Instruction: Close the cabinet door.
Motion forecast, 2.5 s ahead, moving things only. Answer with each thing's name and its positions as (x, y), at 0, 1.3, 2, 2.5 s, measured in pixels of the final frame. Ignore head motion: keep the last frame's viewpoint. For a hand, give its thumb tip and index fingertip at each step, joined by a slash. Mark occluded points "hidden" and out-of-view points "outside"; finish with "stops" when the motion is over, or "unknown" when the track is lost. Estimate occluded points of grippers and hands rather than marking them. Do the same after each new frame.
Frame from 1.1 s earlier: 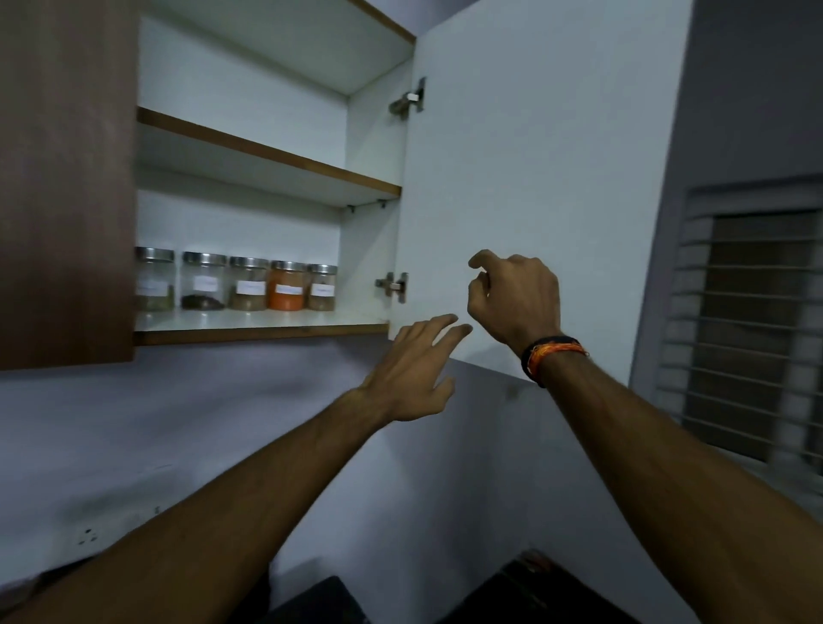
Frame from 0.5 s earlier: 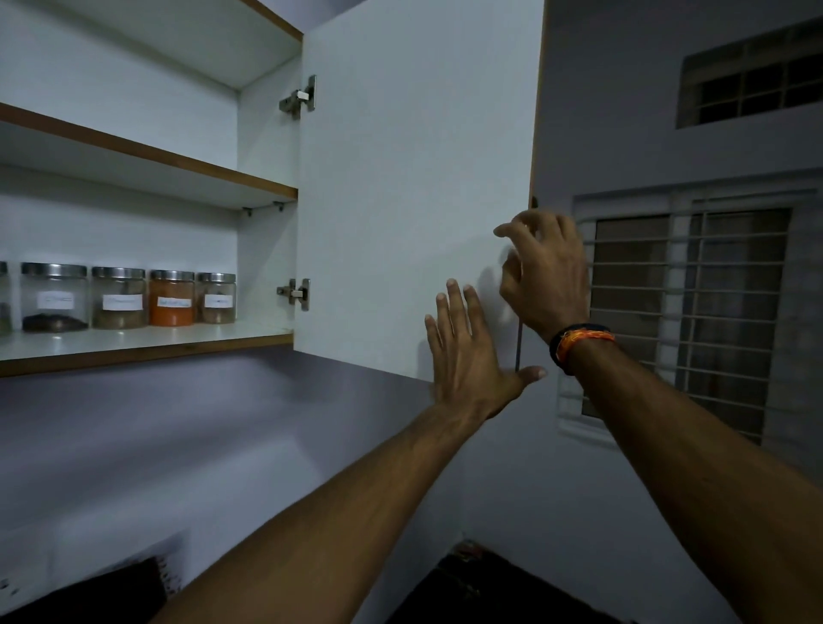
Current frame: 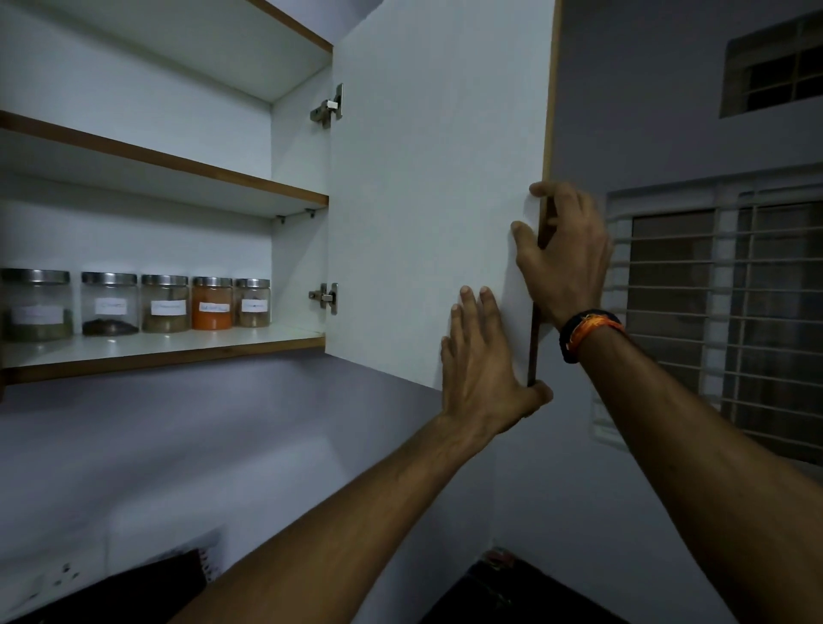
wooden cabinet door with white inner face: (440, 190) (210, 176) (197, 193) (196, 200)
left hand: (552, 390)/(481, 291) (49, 393)/(34, 291) (26, 393)/(29, 304) (14, 391)/(25, 304)
right hand: (521, 226)/(538, 192) (27, 238)/(69, 161) (32, 297)/(53, 215) (22, 297)/(52, 217)

